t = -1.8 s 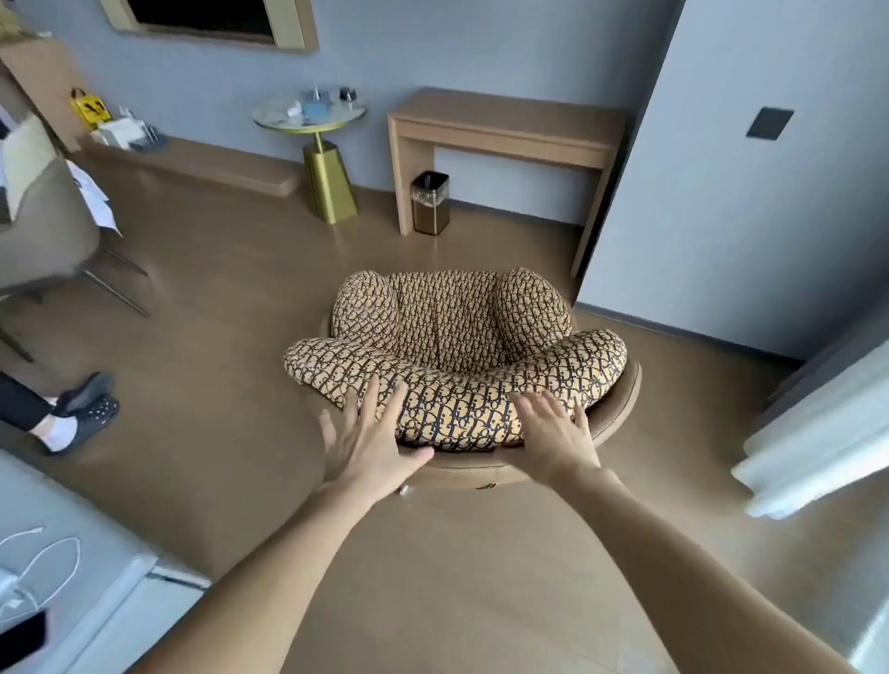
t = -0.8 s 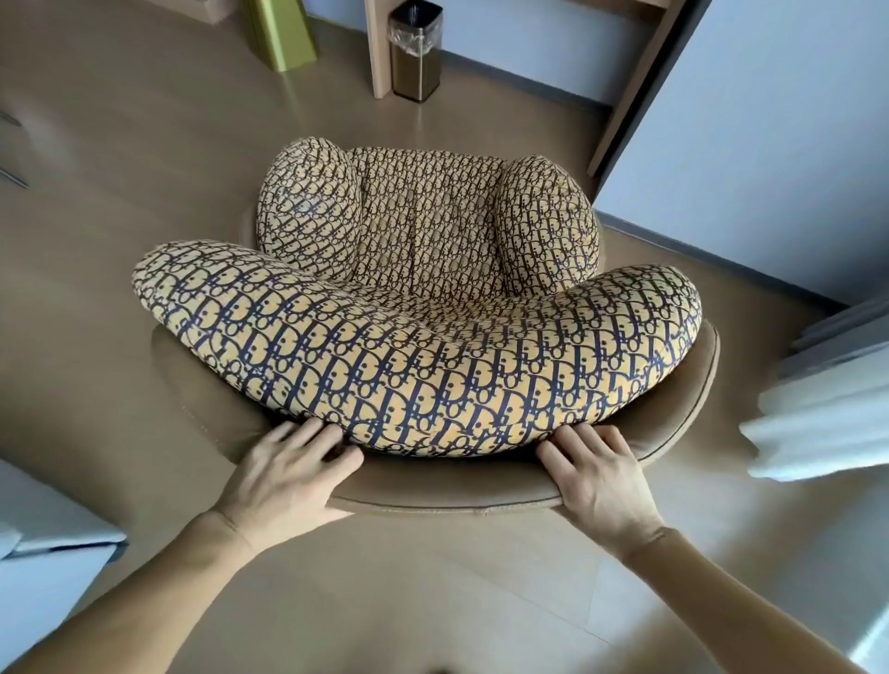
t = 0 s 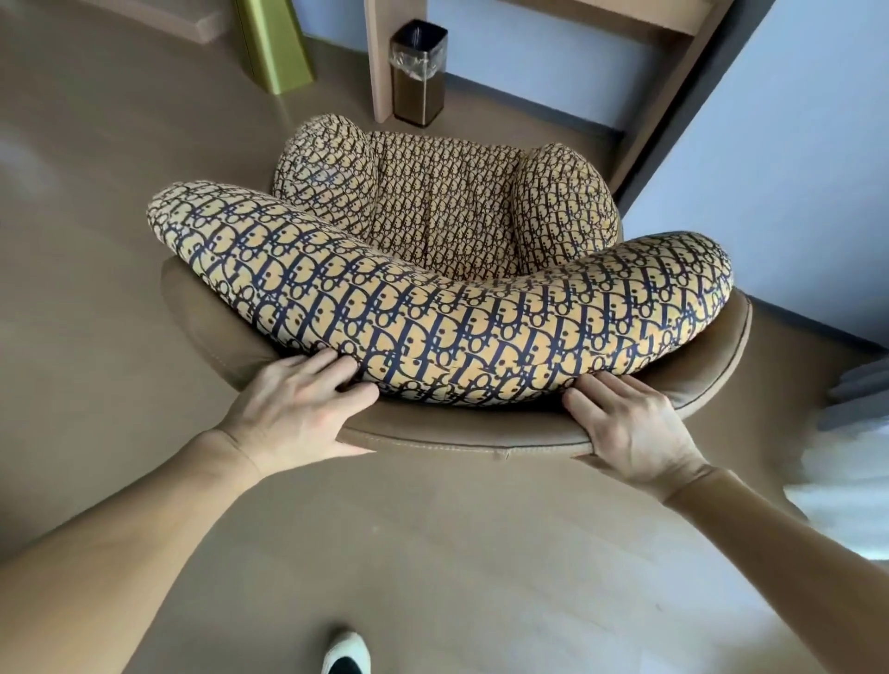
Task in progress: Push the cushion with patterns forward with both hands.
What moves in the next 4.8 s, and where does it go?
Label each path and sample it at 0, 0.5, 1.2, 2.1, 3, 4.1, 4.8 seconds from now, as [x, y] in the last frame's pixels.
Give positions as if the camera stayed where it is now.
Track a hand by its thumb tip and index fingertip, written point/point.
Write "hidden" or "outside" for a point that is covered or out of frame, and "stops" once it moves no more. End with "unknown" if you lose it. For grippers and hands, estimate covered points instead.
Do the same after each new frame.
armchair with tan and navy patterned cushion: [451, 285] [442, 157] [438, 67] outside outside outside outside
left hand: [366, 445]/[345, 396] [369, 285]/[358, 242] [386, 166]/[369, 128] [419, 74]/[407, 34] [405, 87]/[401, 51] [368, 98]/[377, 60] [278, 26]/outside
right hand: [555, 434]/[580, 405] [515, 279]/[545, 262] [504, 185]/[525, 158] [513, 85]/[533, 66] [508, 116]/[520, 82] [479, 125]/[498, 84] [329, 37]/outside

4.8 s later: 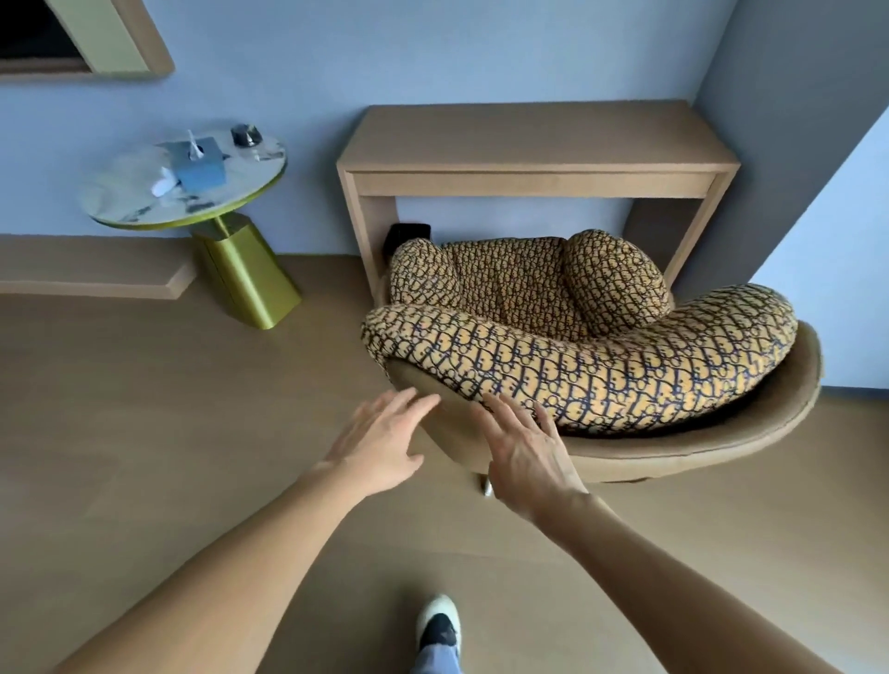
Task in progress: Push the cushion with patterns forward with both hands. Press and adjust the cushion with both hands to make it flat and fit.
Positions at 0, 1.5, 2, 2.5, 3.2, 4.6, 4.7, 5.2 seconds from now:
armchair with tan and navy patterned cushion: [569, 347] [475, 299] [484, 302] [487, 312] [551, 313] [586, 339] stops
left hand: [422, 452]/[436, 388] [400, 286]/[421, 270] [396, 299]/[412, 284] [398, 294]/[414, 281] [458, 274]/[474, 264] [469, 271]/[488, 269] [499, 274]/[519, 272] [646, 342]/[657, 327]
right hand: [499, 453]/[477, 392] [394, 306]/[418, 297] [397, 317]/[421, 310] [399, 309]/[420, 304] [457, 289]/[477, 286] [505, 269]/[542, 259] [519, 284]/[560, 273] [620, 364]/[657, 343]

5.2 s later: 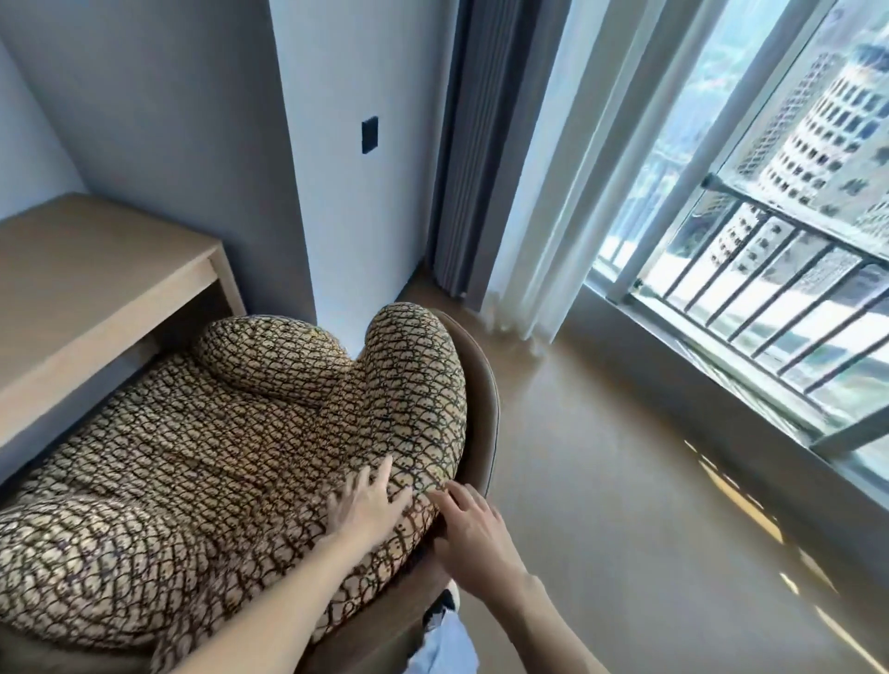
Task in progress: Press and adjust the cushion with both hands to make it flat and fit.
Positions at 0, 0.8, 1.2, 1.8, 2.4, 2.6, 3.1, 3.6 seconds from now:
armchair with tan and navy patterned cushion: [278, 486] [278, 486] [318, 471] [316, 461] [273, 464] [260, 467] [259, 465] [278, 458]
left hand: [409, 484]/[385, 454] [427, 473]/[393, 470] [436, 485]/[401, 479] [441, 464]/[403, 474] [385, 468]/[349, 473] [371, 477]/[335, 481] [393, 502]/[348, 483] [428, 474]/[388, 468]
right hand: [443, 537]/[430, 488] [448, 419]/[424, 400] [477, 422]/[441, 401] [472, 412]/[438, 397] [425, 412]/[394, 396] [418, 421]/[386, 404] [432, 419]/[393, 405] [454, 404]/[413, 392]

